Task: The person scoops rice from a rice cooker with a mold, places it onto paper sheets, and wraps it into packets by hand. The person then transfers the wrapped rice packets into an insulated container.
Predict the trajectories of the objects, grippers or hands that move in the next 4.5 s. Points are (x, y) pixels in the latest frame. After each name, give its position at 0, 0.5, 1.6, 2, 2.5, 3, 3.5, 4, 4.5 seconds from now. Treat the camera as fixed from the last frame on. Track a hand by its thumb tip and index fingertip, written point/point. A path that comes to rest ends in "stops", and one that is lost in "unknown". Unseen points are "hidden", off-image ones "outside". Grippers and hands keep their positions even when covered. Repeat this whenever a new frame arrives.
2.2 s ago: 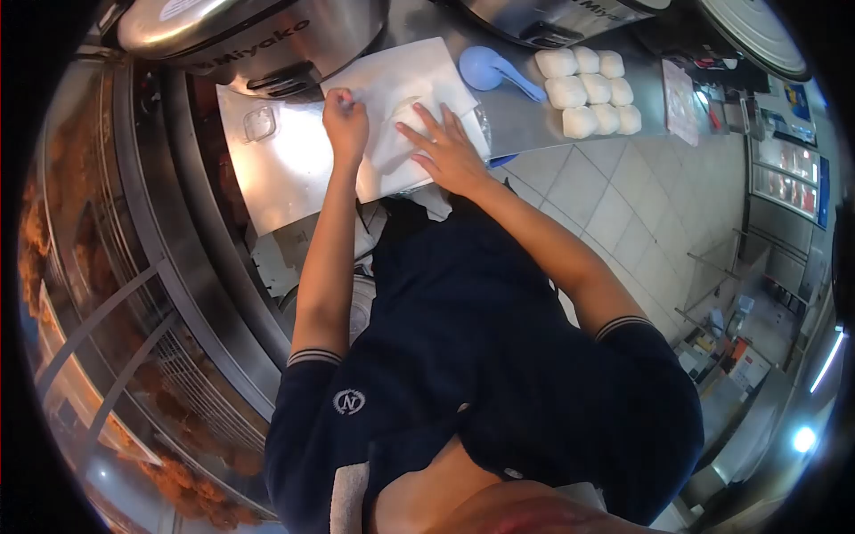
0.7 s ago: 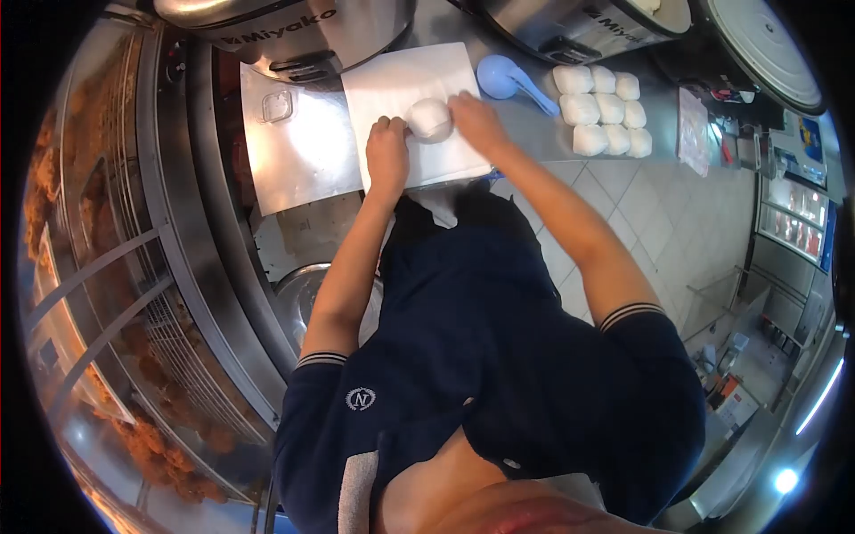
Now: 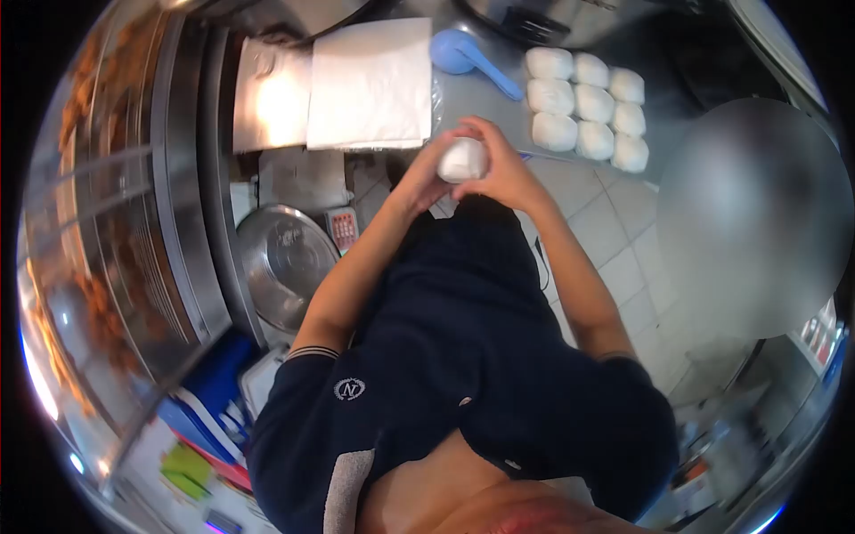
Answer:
wrapped rice packet: (461, 160) (401, 260) (350, 413) (331, 357) hidden hidden hidden hidden hidden
wrapped rice packet: (553, 131) (545, 134) (345, 342) hidden hidden hidden hidden hidden hidden
wrapped rice packet: (594, 140) hidden hidden hidden hidden (585, 120) (564, 142) (416, 267) (368, 363)
wrapped rice packet: (550, 96) (550, 96) (550, 96) (550, 96) (550, 96) (550, 96) (550, 96) (539, 107) (384, 307)
left hand: (441, 127)/(469, 131) (365, 255)/(395, 240) (347, 411)/(346, 414) (336, 394)/(342, 384) (356, 412)/(353, 406) (389, 315)/(390, 304) (479, 250)/(480, 238) (387, 258)/(413, 251) (344, 375)/(354, 362)
right hand: (457, 189)/(470, 120) (548, 148)/(530, 111) (350, 343)/(336, 339) (343, 362)/(325, 354) (336, 400)/(332, 397) (562, 132)/(574, 113) (567, 166)/(582, 131) (539, 124)/(535, 85) (379, 315)/(371, 290)

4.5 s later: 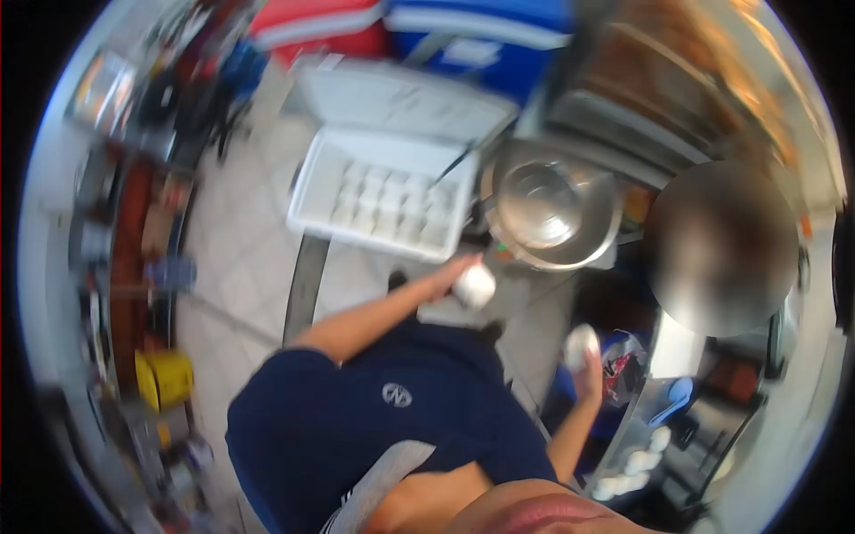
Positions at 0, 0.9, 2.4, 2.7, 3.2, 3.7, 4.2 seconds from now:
wrapped rice packet: (474, 284) (301, 215) hidden hidden hidden hidden hidden
wrapped rice packet: (605, 490) hidden (604, 481) (607, 433) (539, 347) (412, 292) (319, 285)
wrapped rice packet: (637, 464) (637, 464) (637, 464) (637, 464) (618, 451) (471, 250) (355, 177)
left hand: (477, 256)/(486, 272) (293, 206)/(304, 207) (587, 404)/(581, 404) (649, 413)/(633, 421) (574, 335)/(570, 351) (399, 255)/(408, 269) (299, 260)/(306, 255)
right hand: (587, 348)/(585, 332) (311, 216)/(315, 197) (606, 473)/(613, 493) (617, 456)/(629, 456) (610, 448)/(630, 453) (468, 255)/(476, 235) (348, 186)/(358, 164)

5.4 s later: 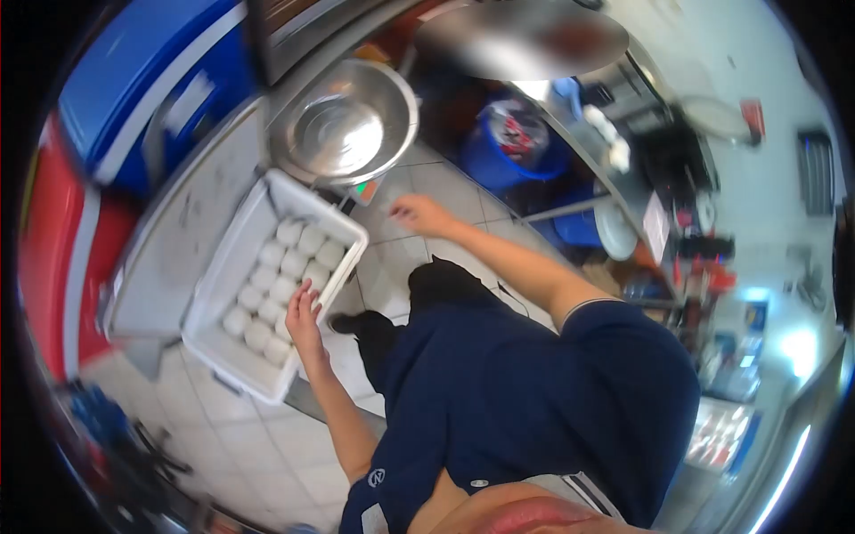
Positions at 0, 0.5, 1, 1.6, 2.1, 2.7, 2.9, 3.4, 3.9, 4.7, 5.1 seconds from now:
wrapped rice packet: (619, 158) (621, 160) (600, 148) (516, 158) (369, 299) (291, 386) (257, 334) (247, 302) stops
wrapped rice packet: (621, 148) (621, 148) (621, 148) (603, 170) (355, 225) (267, 315) stops
wrapped rice packet: (593, 116) (593, 116) (593, 116) (593, 116) (593, 116) (593, 116) (593, 116) (593, 116) (593, 116) (585, 122) (551, 138)
left hand: (306, 292)/(309, 280) (504, 186)/(500, 189) (577, 127)/(577, 143) (499, 129)/(520, 141) (336, 292)/(360, 284) (270, 387)/(280, 380) (245, 343)/(257, 336) (292, 358)/(309, 350) (394, 198)/(399, 202) (571, 113)/(562, 123) (542, 118)/(550, 140)
right hand: (398, 218)/(391, 212) (619, 168)/(633, 161) (605, 156)/(600, 139) (598, 178)/(596, 166) (371, 239)/(337, 218) (279, 316)/(252, 310) (265, 341)/(248, 330) (242, 303)/(241, 282) (546, 111)/(542, 115) (586, 130)/(584, 121) (593, 132)/(607, 127)

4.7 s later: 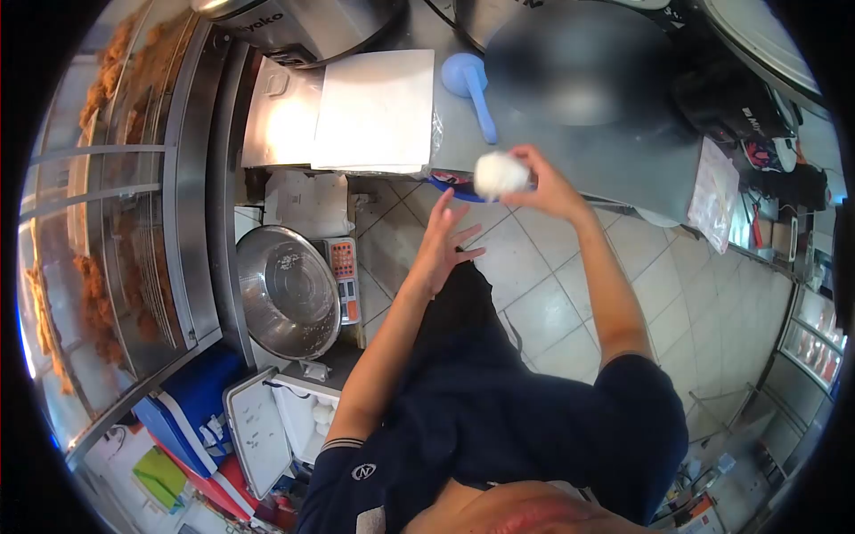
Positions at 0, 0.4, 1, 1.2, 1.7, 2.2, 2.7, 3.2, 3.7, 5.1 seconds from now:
blue rice mold scoop: (466, 80) hidden hidden hidden hidden hidden hidden hidden (470, 76) outside
wrapped rice packet: (501, 175) (429, 291) (374, 441) (373, 471) (334, 468) (331, 411) (314, 463) hidden hidden hidden
wrapped rice packet: (577, 102) (574, 101) (314, 434) (325, 436) (326, 447) (326, 458) hidden hidden hidden hidden
left hand: (451, 208)/(462, 203) (404, 266)/(445, 265) (360, 430)/(373, 421) (366, 463)/(373, 454) (334, 471)/(338, 457) (348, 472)/(345, 464) (415, 491)/(425, 498) (554, 328)/(578, 329) (342, 129)/(325, 127) outside
right hand: (503, 202)/(508, 158) (560, 109)/(582, 81) (328, 430)/(310, 412) (338, 429)/(320, 419) (339, 466)/(331, 454) (343, 410)/(324, 401) (351, 457)/(350, 454) (383, 339)/(382, 334) (469, 114)/(485, 100) outside

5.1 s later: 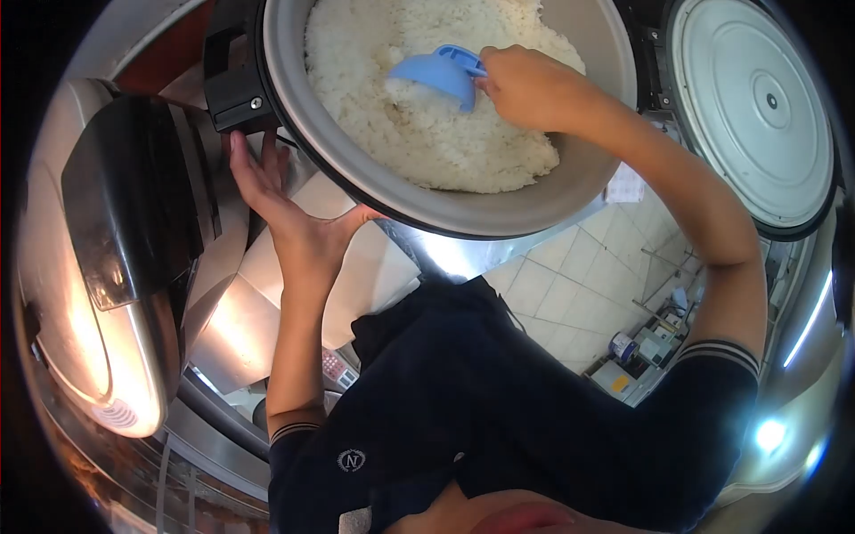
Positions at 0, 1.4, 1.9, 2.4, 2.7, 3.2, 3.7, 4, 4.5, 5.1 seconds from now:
blue rice mold scoop: (438, 77) (377, 305) (379, 258) (441, 224) stops
white paper rice wrapper: (334, 254) (334, 254) (334, 254) (334, 254) (334, 254) (334, 254) (334, 254) (339, 275) (335, 268) (327, 274)
molded rice portion: hidden (360, 324) (327, 283) stops
left hand: (395, 211)/(232, 144) (306, 345)/(309, 336) (343, 344)/(329, 329) (353, 340)/(338, 322) (352, 324)/(331, 308) (347, 327)/(332, 314) (329, 333)/(324, 327) (312, 308)/(299, 293) (353, 334)/(338, 326) (344, 334)/(333, 329)
right hand: (484, 83)/(500, 84) (424, 343)/(401, 350) (406, 277)/(394, 264) (284, 353)/(255, 342) (212, 321)/(183, 315) (297, 407)/(297, 402) (372, 306)/(370, 295) (371, 301)/(369, 292) (364, 293)/(364, 288) (380, 288)/(381, 282)

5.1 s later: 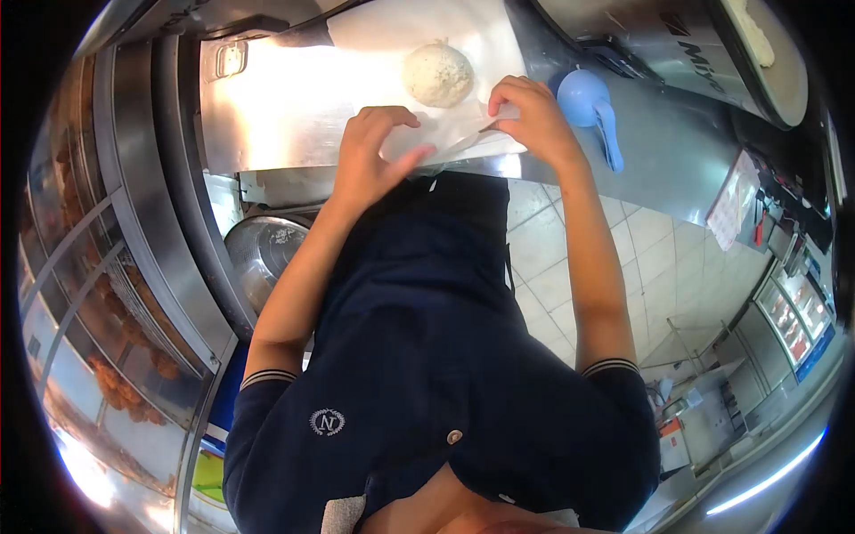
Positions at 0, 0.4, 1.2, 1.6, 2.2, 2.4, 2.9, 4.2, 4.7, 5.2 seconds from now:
blue rice mold scoop: (588, 103) (588, 103) (588, 103) (588, 103) (588, 103) (588, 103) (588, 103) (635, 157) hidden outside
white paper rice wrapper: (434, 77) (446, 79) (436, 73) (445, 59) (439, 66) (435, 64) (448, 64) (640, 105) stops
molded rice portion: (438, 76) (438, 76) (430, 61) hidden hidden hidden hidden hidden hidden hidden
left hand: (418, 137)/(411, 121) (397, 103)/(395, 104) (374, 74)/(372, 81) (421, 62)/(424, 44) (410, 106)/(411, 93) (402, 101)/(400, 89) (416, 82)/(416, 76) (514, 50)/(510, 39) unknown
right hand: (492, 115)/(499, 110) (526, 64)/(526, 52) (447, 123)/(420, 84) (444, 120)/(426, 77) (482, 89)/(472, 62) (486, 78)/(477, 58) (465, 64)/(474, 59) (658, 182)/(673, 151) unknown

